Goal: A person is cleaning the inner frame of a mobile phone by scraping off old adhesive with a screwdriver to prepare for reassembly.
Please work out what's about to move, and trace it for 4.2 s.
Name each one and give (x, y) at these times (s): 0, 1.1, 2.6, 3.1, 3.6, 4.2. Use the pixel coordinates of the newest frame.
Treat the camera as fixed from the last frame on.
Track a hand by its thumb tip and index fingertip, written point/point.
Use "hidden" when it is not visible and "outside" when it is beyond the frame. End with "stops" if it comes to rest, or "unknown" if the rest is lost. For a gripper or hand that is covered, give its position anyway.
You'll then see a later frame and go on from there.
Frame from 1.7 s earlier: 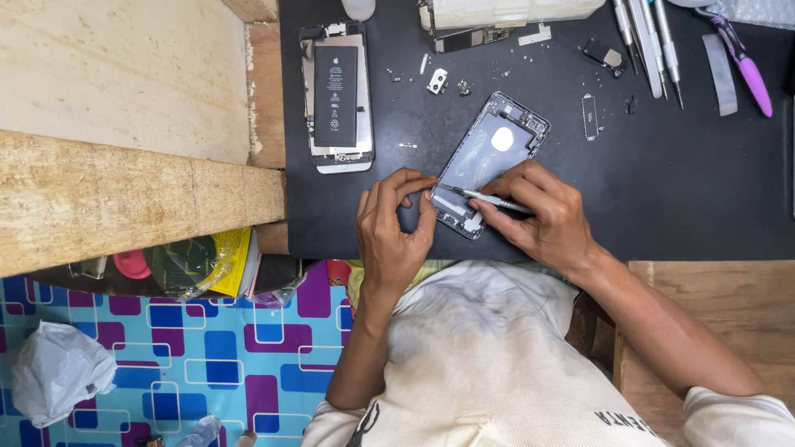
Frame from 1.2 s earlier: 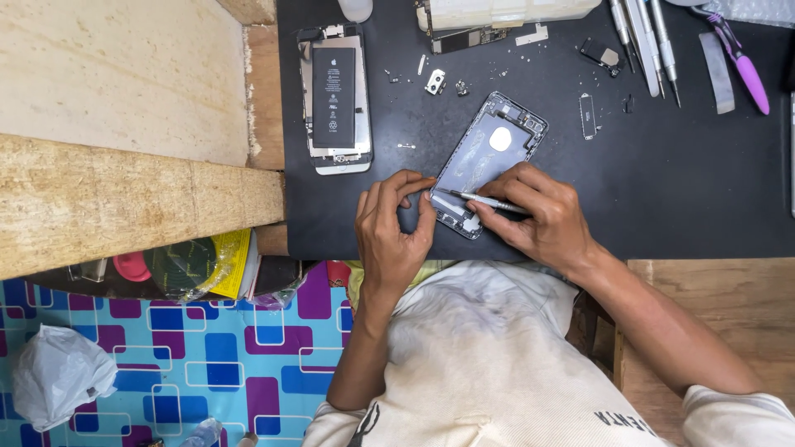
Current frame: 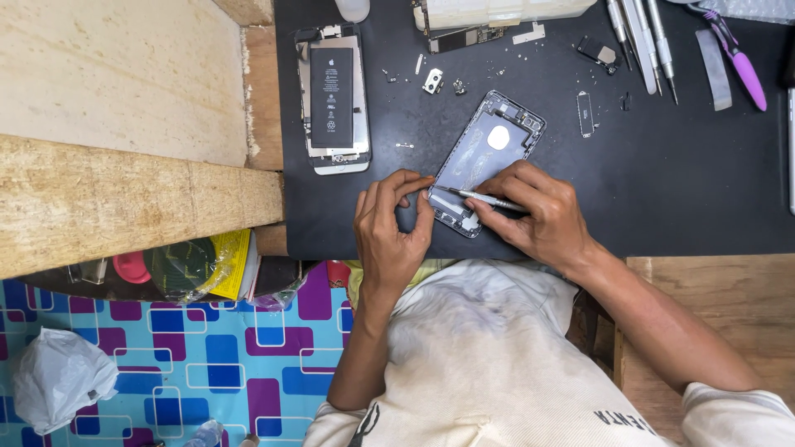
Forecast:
silver precision screwdriver: (482, 199) (491, 187) (488, 184) stops
right hand: (470, 197)/(476, 194) (484, 185)/(492, 185) (478, 182)/(484, 177) (480, 177)/(486, 178) stops

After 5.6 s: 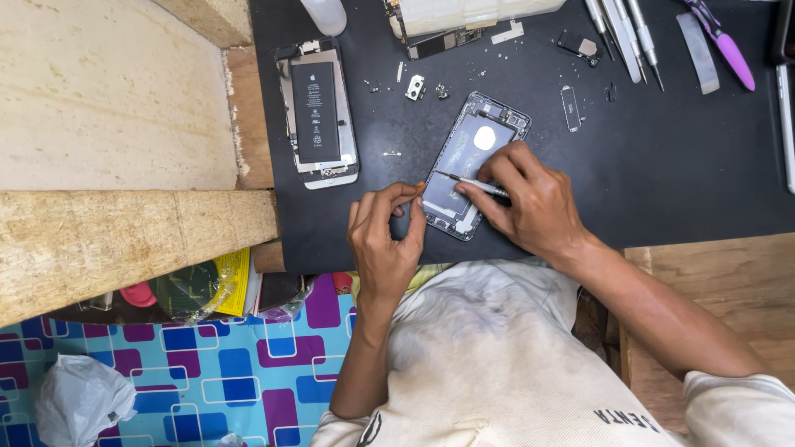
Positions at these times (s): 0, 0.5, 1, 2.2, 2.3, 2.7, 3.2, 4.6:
open gray phone rear housing: (473, 166) (473, 166) (473, 169) (466, 188) (466, 188) (462, 190) (463, 189) (473, 186)
silver precision screwdriver: (476, 185) (529, 170) (606, 94) (409, 152) (408, 154) (402, 150) (407, 154) (454, 163)
left hand: (417, 197)/(417, 191) (481, 237)/(425, 186) (468, 231)/(426, 190) (430, 230)/(406, 208) (426, 228)/(406, 209) (419, 225)/(403, 210) (402, 216)/(395, 208) (419, 182)/(411, 166)
right hand: (465, 181)/(483, 181) (505, 158)/(520, 163) (617, 93)/(615, 108) (411, 163)/(402, 157) (410, 164)/(402, 160) (405, 164)/(401, 155) (411, 167)/(408, 152) (453, 176)/(445, 157)

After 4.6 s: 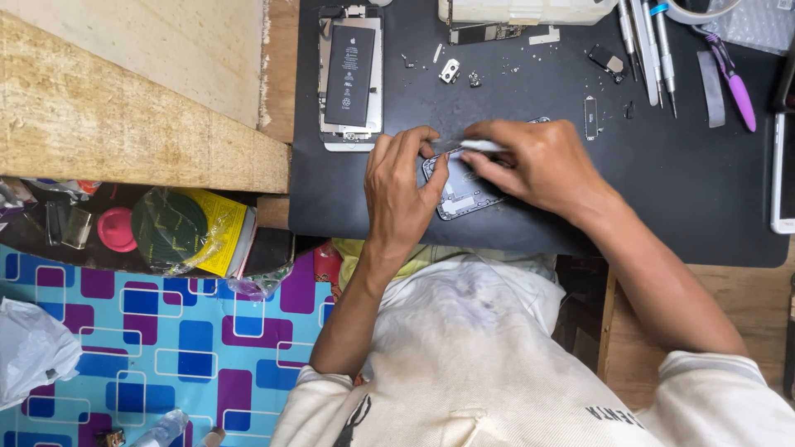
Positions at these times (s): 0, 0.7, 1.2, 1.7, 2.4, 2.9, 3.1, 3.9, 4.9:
open gray phone rear housing: (493, 169) (489, 169) (491, 167) (491, 167) (493, 166) (495, 168) (498, 163) (493, 147) (488, 145)
silver precision screwdriver: (478, 145) (471, 142) (469, 139) (487, 135) (488, 134) (560, 128) (604, 151) (520, 132) (496, 125)
left hand: (441, 159)/(437, 140) (441, 159)/(424, 154) (441, 158)/(424, 154) (442, 157)/(425, 152) (443, 157)/(426, 153) (440, 156)/(442, 152) (441, 151)/(442, 147) stops
right hand: (474, 158)/(470, 138) (464, 143)/(461, 139) (463, 141)/(458, 136) (480, 136)/(475, 131) (482, 136)/(479, 132) (551, 125)/(551, 119) (599, 144)/(600, 140) (507, 128)/(500, 116) (488, 126)/(484, 117)

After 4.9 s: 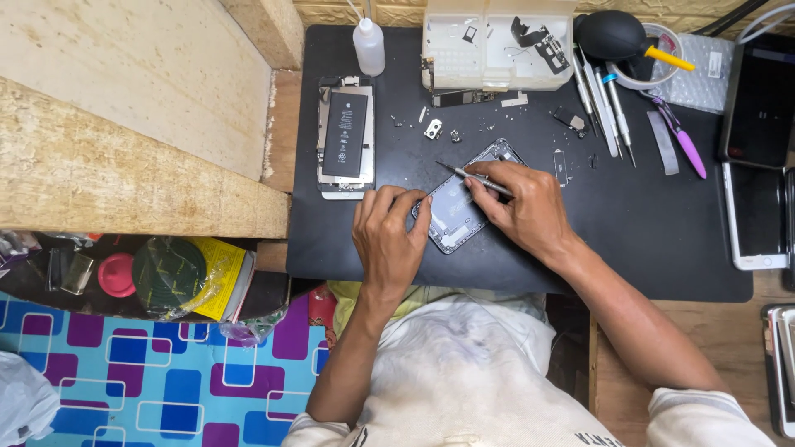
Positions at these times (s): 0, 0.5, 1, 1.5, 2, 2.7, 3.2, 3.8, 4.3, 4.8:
silver precision screwdriver: (476, 179) (491, 212) (476, 218) (477, 217) (476, 218) stops
right hand: (469, 180)/(464, 172) (487, 212)/(484, 202) (475, 220)/(474, 211) (474, 219)/(475, 210) (474, 220)/(474, 210) (473, 221)/(472, 211) (470, 223)/(465, 212) (465, 221)/(467, 212) (463, 218)/(473, 216) (463, 218)/(472, 217)

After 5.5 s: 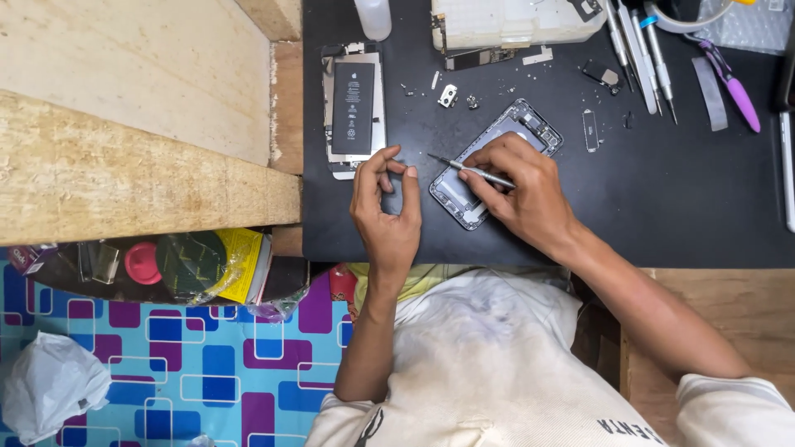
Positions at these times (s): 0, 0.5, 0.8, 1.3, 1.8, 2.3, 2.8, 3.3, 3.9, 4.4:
left hand: (408, 169)/(399, 149) (413, 168)/(411, 151) (422, 169)/(424, 150) stops

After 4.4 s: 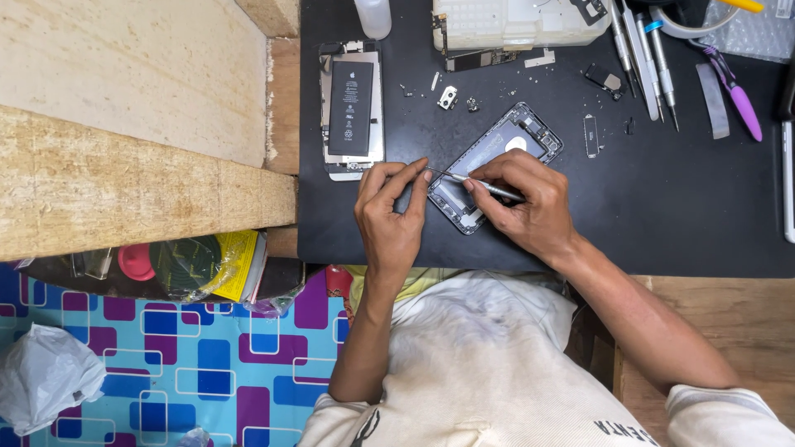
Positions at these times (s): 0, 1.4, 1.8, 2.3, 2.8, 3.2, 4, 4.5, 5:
silver precision screwdriver: (479, 185) (483, 204) (483, 205) (478, 215) (477, 216) (476, 216) (483, 208) stops
left hand: (425, 172)/(425, 158) (434, 192)/(434, 183) stops
right hand: (469, 176)/(472, 178) (479, 202)/(479, 195) (476, 203)/(478, 196) (470, 213)/(469, 204) (468, 215)/(467, 207) (468, 215)/(467, 207) (480, 208)/(480, 201) stops

